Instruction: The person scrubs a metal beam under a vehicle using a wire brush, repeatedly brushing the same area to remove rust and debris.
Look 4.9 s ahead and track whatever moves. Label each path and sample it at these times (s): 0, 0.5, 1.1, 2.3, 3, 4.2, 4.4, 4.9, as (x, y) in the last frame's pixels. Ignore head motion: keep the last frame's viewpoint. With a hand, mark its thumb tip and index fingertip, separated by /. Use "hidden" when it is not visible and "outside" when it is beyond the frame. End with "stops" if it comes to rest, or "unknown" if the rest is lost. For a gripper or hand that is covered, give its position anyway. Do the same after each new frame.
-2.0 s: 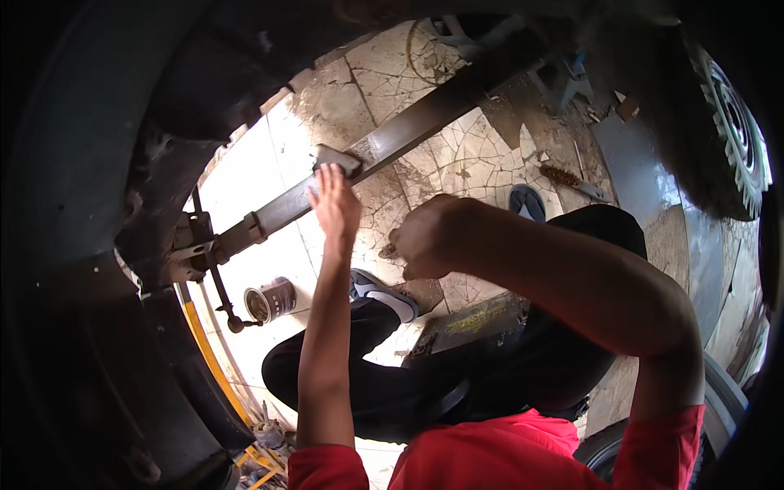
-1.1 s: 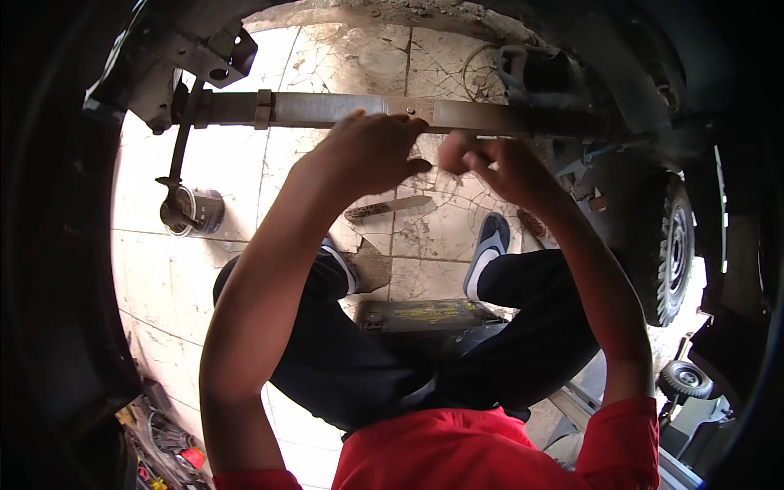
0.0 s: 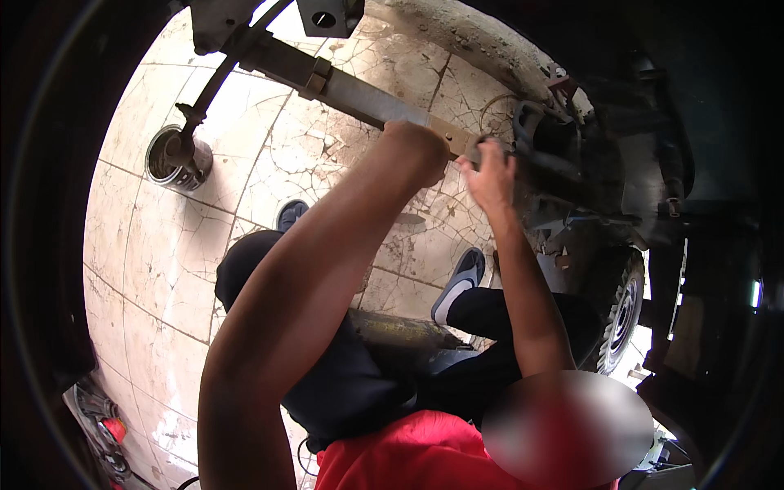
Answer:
folded gray sandpaper: (488, 148) (511, 151) (488, 138) (511, 153) (490, 145) (472, 138) (476, 142) (478, 135)
left hand: (435, 180)/(421, 165) (439, 169)/(424, 157) (452, 170)/(438, 157) (433, 174)/(436, 154) (437, 163)/(423, 151) stops
right hand: (459, 160)/(484, 140) (478, 157)/(508, 149) (459, 173)/(481, 139) (477, 186)/(496, 149) (463, 185)/(476, 146) (467, 180)/(480, 141) (459, 183)/(469, 143) (463, 179)/(472, 137)

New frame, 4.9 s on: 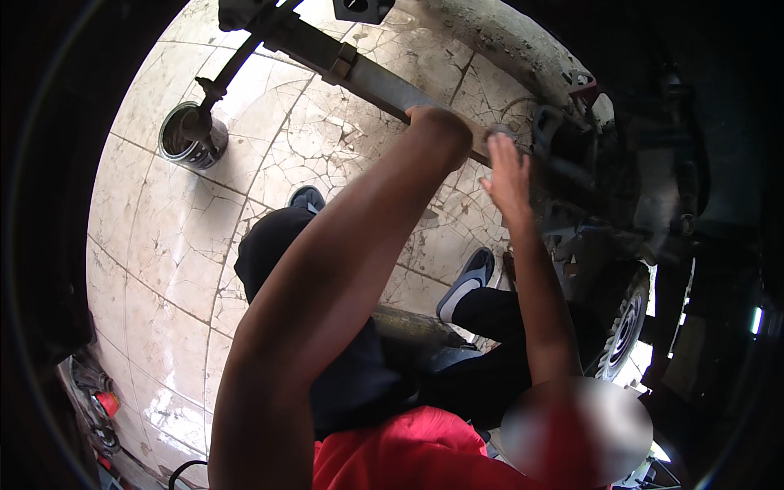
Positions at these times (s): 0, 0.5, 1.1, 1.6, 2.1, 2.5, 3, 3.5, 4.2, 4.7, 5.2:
folded gray sandpaper: (500, 136) (522, 145) (487, 141) (490, 138) (504, 139) (494, 142) (504, 143) (513, 149) (484, 142) (401, 235) (389, 288)
left hand: (454, 161)/(443, 147) (458, 176)/(452, 163) (444, 182)/(435, 169) (452, 179)/(437, 164) (443, 173)/(444, 158) (447, 172)/(437, 157) (452, 173)/(439, 154) (454, 172)/(442, 154) (451, 177)/(440, 159) (462, 165)/(451, 147) (468, 169)/(460, 147)
right hand: (482, 179)/(494, 138) (492, 182)/(508, 142) (477, 179)/(485, 141) (473, 178)/(485, 138) (474, 173)/(499, 137) (477, 184)/(492, 143) (475, 178)/(500, 143) (478, 173)/(509, 145) (454, 181)/(474, 141) (405, 259)/(397, 240) (408, 228)/(415, 204)

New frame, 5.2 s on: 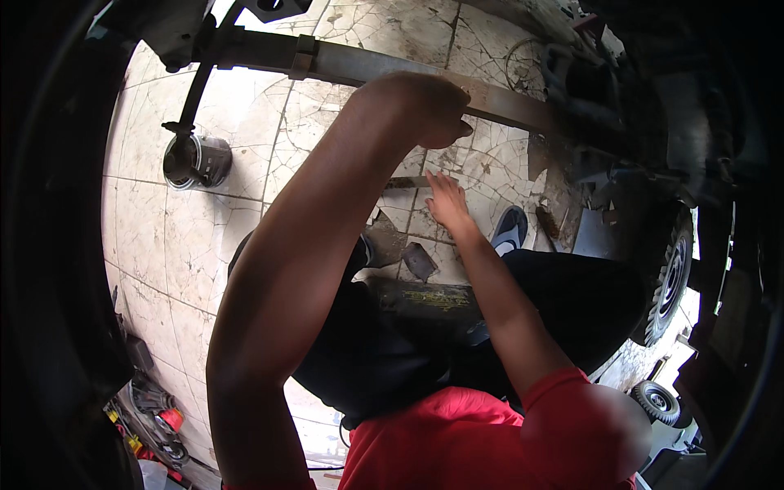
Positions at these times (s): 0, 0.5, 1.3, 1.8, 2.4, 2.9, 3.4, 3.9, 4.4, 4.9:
wire brush with dark handle: (549, 225) (549, 225) (546, 239) (544, 233) (573, 142) (524, 105) (484, 109) (532, 126) (519, 105) (505, 91)
left hand: (460, 129)/(450, 106) (452, 170)/(450, 135) (421, 206)/(423, 192) (444, 217)/(452, 189) (458, 171)/(446, 149) (465, 175)/(460, 145) (454, 23)/(433, 11) (463, 10)/outside (461, 29)/(446, 12) (464, 48)/(445, 29)
right hand: (428, 196)/(430, 171) (531, 216)/(521, 190) (544, 254)/(555, 242) (548, 256)/(556, 247) (584, 171)/(586, 134) (504, 137)/(518, 105) (481, 141)/(495, 106) (520, 135)/(538, 114) (511, 111)/(521, 93) (504, 118)/(511, 86)

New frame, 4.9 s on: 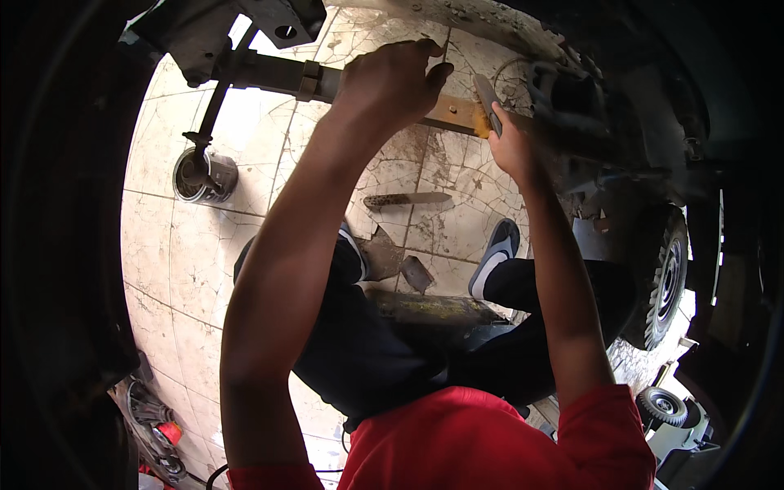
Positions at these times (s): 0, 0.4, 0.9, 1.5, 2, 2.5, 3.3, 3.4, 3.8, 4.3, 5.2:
wire brush with dark handle: (490, 108) (528, 119) (480, 103) (443, 111) (429, 115) (423, 109) (440, 104) (437, 105) (507, 114) (518, 135) (514, 124)
left hand: (448, 71)/(432, 55) (462, 72)/(446, 54) (447, 79)/(433, 62) (431, 28)/(421, 21) (405, 30)/(402, 26) (408, 29)/(406, 21) (403, 37)/(393, 29) (400, 42)/(395, 33) (420, 50)/(409, 38) (416, 54)/(405, 42) (437, 76)/(415, 73)
right hand: (491, 133)/(496, 103) (519, 148)/(530, 117) (484, 130)/(486, 99) (439, 118)/(443, 86) (424, 136)/(438, 105) (417, 119)/(425, 87) (432, 136)/(446, 104) (442, 138)/(452, 104) (493, 145)/(510, 114) (510, 159)/(527, 133) (511, 145)/(523, 117)

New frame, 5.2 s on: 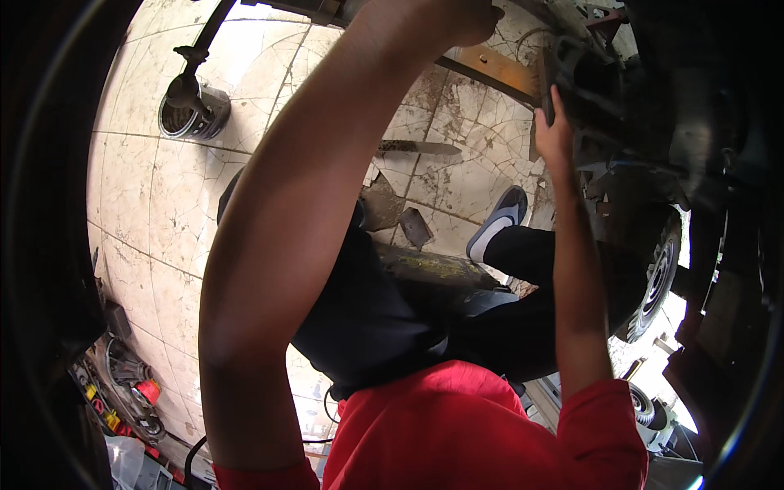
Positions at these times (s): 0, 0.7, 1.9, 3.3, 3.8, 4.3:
wire brush with dark handle: (546, 88) (566, 128) (562, 110) (569, 91) (560, 113) (428, 53)
left hand: (498, 11)/(469, 5) (509, 15)/(481, 15) (509, 21)/(484, 14) (513, 31)/(493, 15) (506, 24)/(485, 3) outside
right hand: (539, 108)/(556, 83) (571, 130)/(563, 134) (560, 133)/(572, 107) (556, 117)/(580, 97) (543, 135)/(570, 123) (414, 60)/(439, 28)

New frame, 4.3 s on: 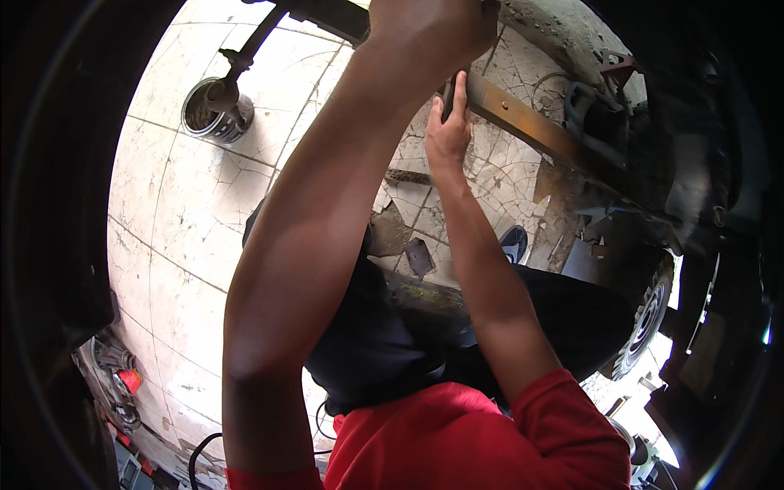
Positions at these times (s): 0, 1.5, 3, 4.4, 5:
wire brush with dark handle: (450, 96) (448, 114) (469, 83) (499, 160) (430, 179)
left hand: (489, 9)/(462, 8) outside (489, 4)/outside (491, 30)/(468, 19) (438, 189)/(427, 196)
right hand: (435, 101)/(463, 73) (430, 148)/(450, 114) (454, 118)/(478, 88) (511, 181)/(496, 200) (460, 191)/(449, 187)

